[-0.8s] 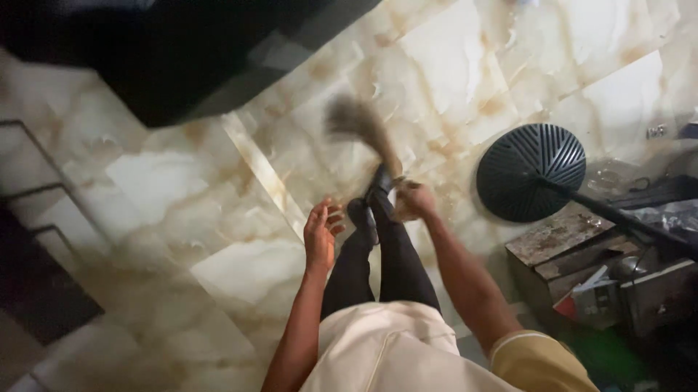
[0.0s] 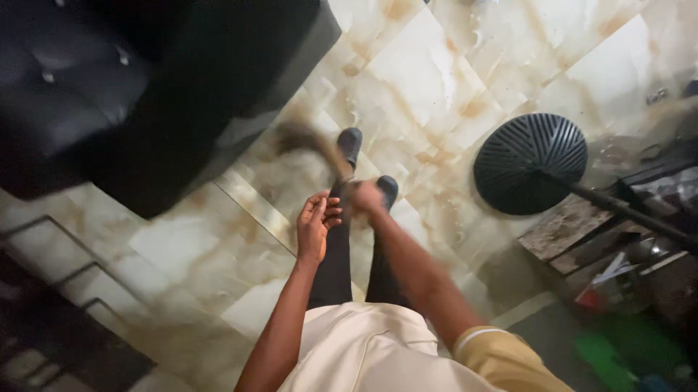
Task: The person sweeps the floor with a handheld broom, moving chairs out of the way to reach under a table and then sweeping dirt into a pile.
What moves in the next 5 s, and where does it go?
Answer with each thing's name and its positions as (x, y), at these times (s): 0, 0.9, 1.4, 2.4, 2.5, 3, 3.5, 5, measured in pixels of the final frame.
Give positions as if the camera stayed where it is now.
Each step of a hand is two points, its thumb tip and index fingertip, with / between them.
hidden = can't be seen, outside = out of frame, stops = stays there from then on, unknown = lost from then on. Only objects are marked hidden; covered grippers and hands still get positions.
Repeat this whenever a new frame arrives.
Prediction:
straw hand broom: (325, 150) (405, 120) (367, 213) (353, 176) (362, 141) (371, 215) (391, 155) (418, 205)
left hand: (322, 202)/(327, 194) (300, 130)/(308, 126) (311, 154)/(320, 152) (331, 106)/(339, 106) (328, 103)/(335, 103) (357, 106)/(363, 107) (358, 172)/(363, 172) (419, 245)/(417, 245)
right hand: (348, 192)/(357, 191) (386, 165)/(396, 158) (318, 233)/(322, 225) (332, 166)/(322, 161) (335, 146)/(330, 146) (334, 207)/(327, 205) (350, 186)/(354, 182) (388, 212)/(383, 207)

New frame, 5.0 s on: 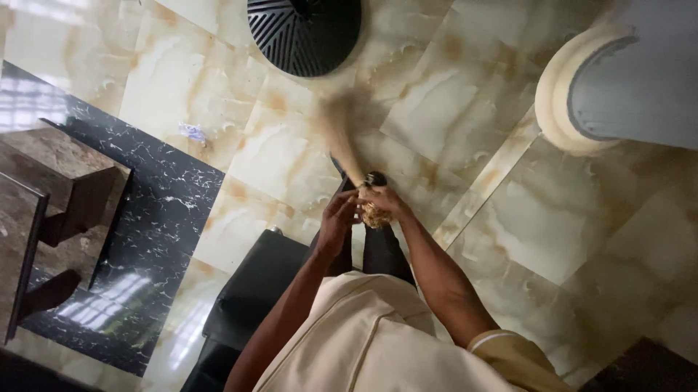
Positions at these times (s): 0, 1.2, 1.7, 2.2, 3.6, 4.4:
straw hand broom: (351, 161) (412, 102) (316, 140) (310, 200) (245, 310) (250, 316)
left hand: (351, 199)/(357, 193) (357, 150)/(359, 143) (331, 196)/(330, 188) (305, 248)/(304, 239) (267, 323)/(248, 325) (245, 281)/(236, 273)
right hand: (362, 192)/(364, 192) (415, 143)/(418, 141) (360, 157)/(355, 153) (330, 208)/(335, 208) (286, 304)/(262, 299) (304, 213)/(297, 198)

